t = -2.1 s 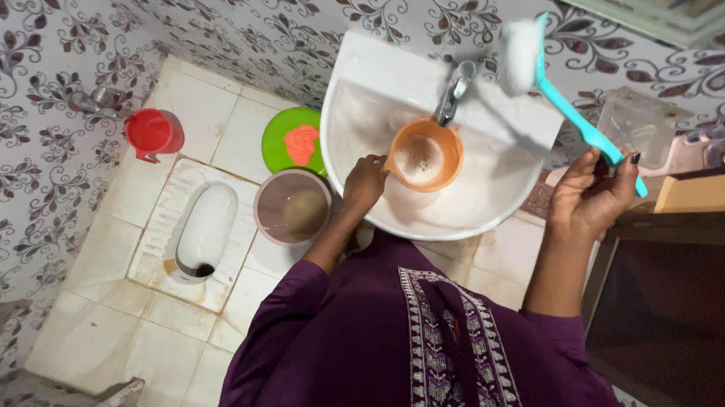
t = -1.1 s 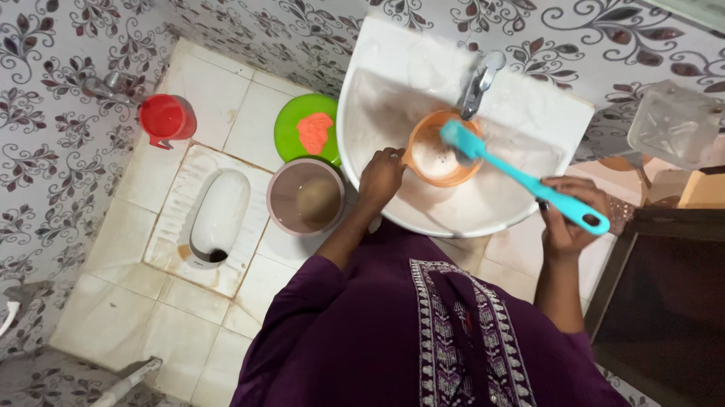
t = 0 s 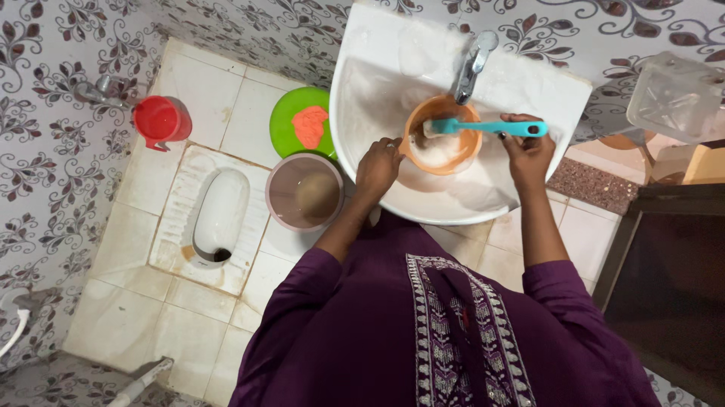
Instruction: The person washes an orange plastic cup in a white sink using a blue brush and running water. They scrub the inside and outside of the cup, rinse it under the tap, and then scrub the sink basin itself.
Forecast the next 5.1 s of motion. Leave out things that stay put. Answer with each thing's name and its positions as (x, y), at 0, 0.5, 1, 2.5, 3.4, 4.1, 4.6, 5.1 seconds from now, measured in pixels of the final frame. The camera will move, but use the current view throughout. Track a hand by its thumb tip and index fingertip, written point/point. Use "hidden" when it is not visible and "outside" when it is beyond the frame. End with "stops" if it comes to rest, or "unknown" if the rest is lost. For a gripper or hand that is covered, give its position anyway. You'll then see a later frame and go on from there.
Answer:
turquoise long-handled brush: (484, 128) (479, 147) (493, 154) (497, 151) (477, 133) (470, 153) (491, 118) (444, 63)
right hand: (503, 135)/(513, 119) (514, 137)/(516, 136) (549, 154)/(542, 155) (516, 170)/(529, 156) (491, 141)/(500, 127) (507, 148)/(507, 151) (553, 133)/(555, 135) (458, 101)/(464, 88)

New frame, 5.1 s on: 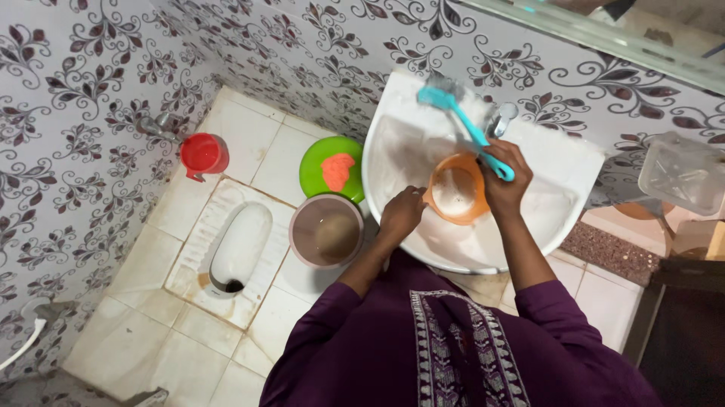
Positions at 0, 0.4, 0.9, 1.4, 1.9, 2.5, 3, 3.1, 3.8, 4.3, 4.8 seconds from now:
turquoise long-handled brush: (468, 125) (487, 133) (512, 222) (482, 193) (493, 185) (491, 203) (502, 207) (504, 197) (509, 122) (526, 186) (487, 191)
right hand: (480, 159)/(485, 148) (499, 170)/(506, 160) (533, 246)/(539, 236) (500, 203)/(504, 191) (509, 197)/(514, 184) (517, 203)/(522, 199) (552, 207)/(548, 210) (559, 199)/(557, 200) (520, 166)/(534, 158) (551, 212)/(569, 205) (503, 207)/(510, 197)

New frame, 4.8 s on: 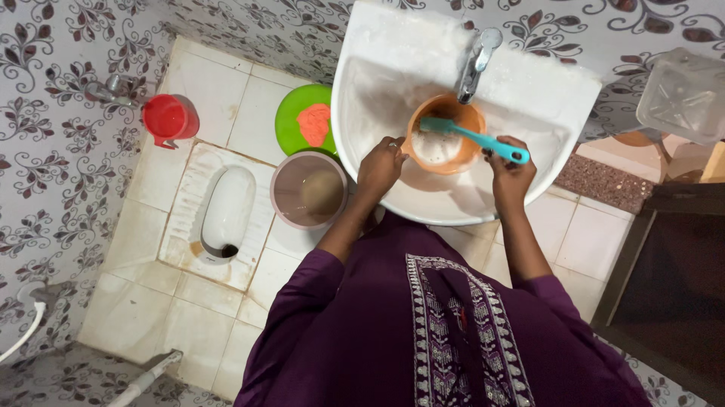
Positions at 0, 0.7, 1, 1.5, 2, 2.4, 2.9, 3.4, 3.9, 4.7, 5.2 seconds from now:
turquoise long-handled brush: (473, 137) (482, 129) (482, 141) (482, 152) (571, 88) (571, 70) (551, 95) (484, 147) (472, 143) (481, 143) (478, 153)
right hand: (491, 153)/(499, 141) (500, 135)/(508, 122) (510, 138)/(515, 129) (526, 144)/(523, 150) (622, 126)/(630, 124) (596, 120)/(617, 115) (593, 129)/(614, 122) (504, 166)/(513, 155) (496, 151)/(499, 136) (506, 142)/(512, 130) (518, 148)/(518, 151)

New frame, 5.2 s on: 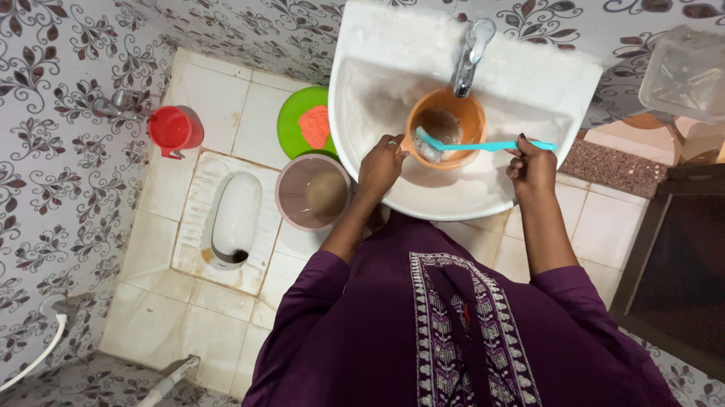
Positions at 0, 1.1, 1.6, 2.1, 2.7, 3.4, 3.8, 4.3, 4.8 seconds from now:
turquoise long-handled brush: (481, 146) (585, 49) (573, 85) (481, 148) (460, 147) (458, 150) (468, 143) (467, 144) (466, 152)
right hand: (523, 138)/(523, 142) (621, 97)/(647, 90) (615, 118)/(639, 111) (498, 162)/(506, 153) (466, 159)/(469, 150) (470, 159)/(474, 151) (474, 157)/(478, 150) (477, 160)/(481, 150) (478, 161)/(483, 152)

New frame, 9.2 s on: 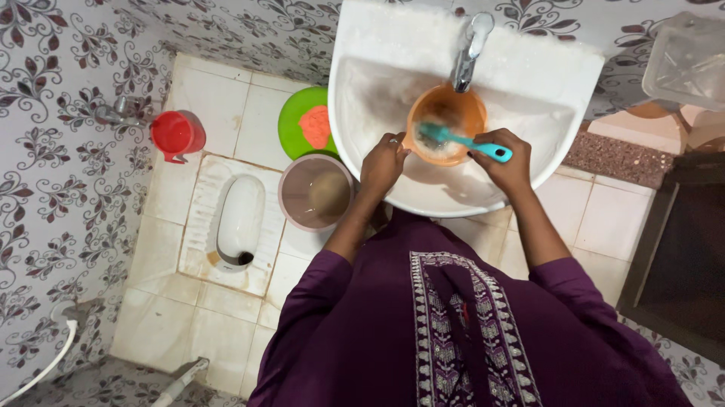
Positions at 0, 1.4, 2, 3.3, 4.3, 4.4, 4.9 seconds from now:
turquoise long-handled brush: (464, 141) (468, 145) (477, 134) (473, 136) (469, 138) (475, 130) (476, 138)
right hand: (472, 154)/(478, 142) (480, 154)/(484, 144) (483, 146)/(488, 138) (480, 142)/(485, 136) (481, 143)/(485, 136) stops

